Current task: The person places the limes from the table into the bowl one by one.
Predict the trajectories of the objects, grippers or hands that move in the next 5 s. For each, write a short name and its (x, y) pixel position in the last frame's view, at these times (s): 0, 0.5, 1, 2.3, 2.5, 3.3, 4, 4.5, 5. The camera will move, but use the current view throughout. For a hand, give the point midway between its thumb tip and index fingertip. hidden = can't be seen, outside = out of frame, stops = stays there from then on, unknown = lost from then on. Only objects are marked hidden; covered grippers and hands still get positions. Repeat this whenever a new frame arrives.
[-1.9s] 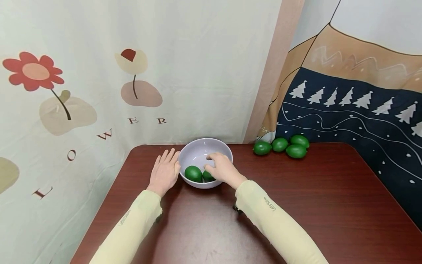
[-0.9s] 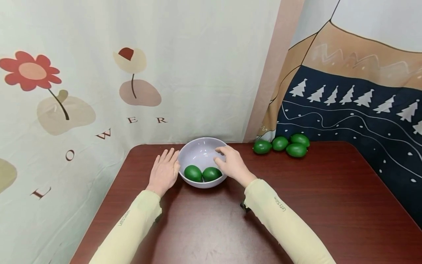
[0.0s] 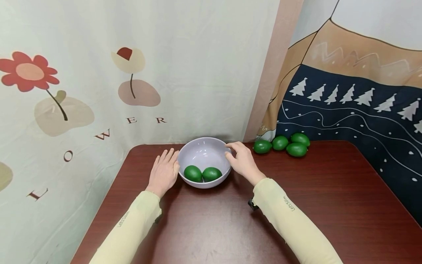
right hand: (220, 150) (226, 149) (233, 148) (247, 146) (249, 146) (253, 145) stops

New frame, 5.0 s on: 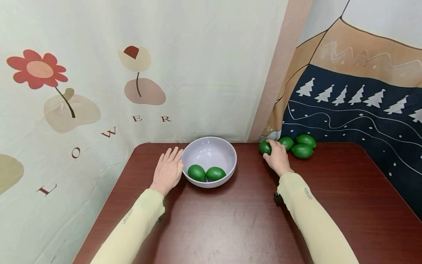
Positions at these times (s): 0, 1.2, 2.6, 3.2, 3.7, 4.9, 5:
green lime: (266, 148) (266, 149) (266, 148) (263, 145) (261, 144) (253, 142) (253, 142)
right hand: (260, 147) (260, 147) (259, 146) (256, 143) (253, 142) (245, 140) (245, 140)

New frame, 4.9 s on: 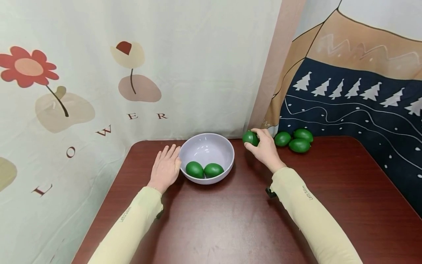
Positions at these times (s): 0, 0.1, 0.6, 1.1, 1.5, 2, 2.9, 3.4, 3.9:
green lime: (251, 139) (250, 139) (244, 138) (238, 139) (235, 140) (230, 142) (223, 146) (220, 149) (218, 151)
right hand: (243, 137) (242, 137) (236, 137) (230, 138) (226, 139) (221, 140) (214, 145) (211, 148) (209, 150)

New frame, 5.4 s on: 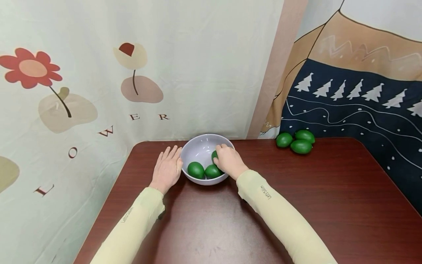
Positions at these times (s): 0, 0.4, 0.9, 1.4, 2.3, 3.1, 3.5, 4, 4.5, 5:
right hand: (211, 156) (212, 156) (212, 156) (214, 152) (220, 150) (229, 149) (234, 148) (241, 147) (248, 145) (257, 144)

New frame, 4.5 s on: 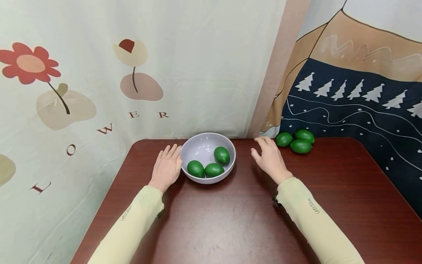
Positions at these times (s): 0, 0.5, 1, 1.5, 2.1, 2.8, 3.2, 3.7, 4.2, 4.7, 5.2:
right hand: (249, 144) (257, 143) (267, 143) (275, 141) (279, 140) (279, 136) (278, 137) (276, 138) (275, 139) (274, 139) (271, 140)

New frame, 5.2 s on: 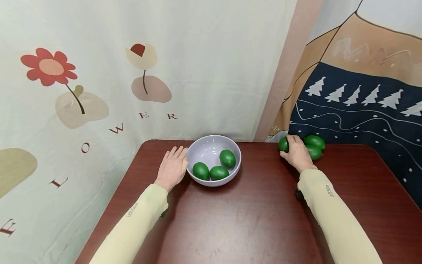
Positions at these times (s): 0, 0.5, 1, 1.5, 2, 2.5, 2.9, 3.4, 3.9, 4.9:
green lime: (286, 144) (282, 145) (279, 145) (276, 145) (275, 144) (273, 143) (272, 141) (270, 141) (268, 141) (264, 139)
right hand: (279, 144) (275, 143) (272, 144) (270, 144) (268, 143) (267, 142) (265, 141) (263, 141) (262, 140) (258, 139)

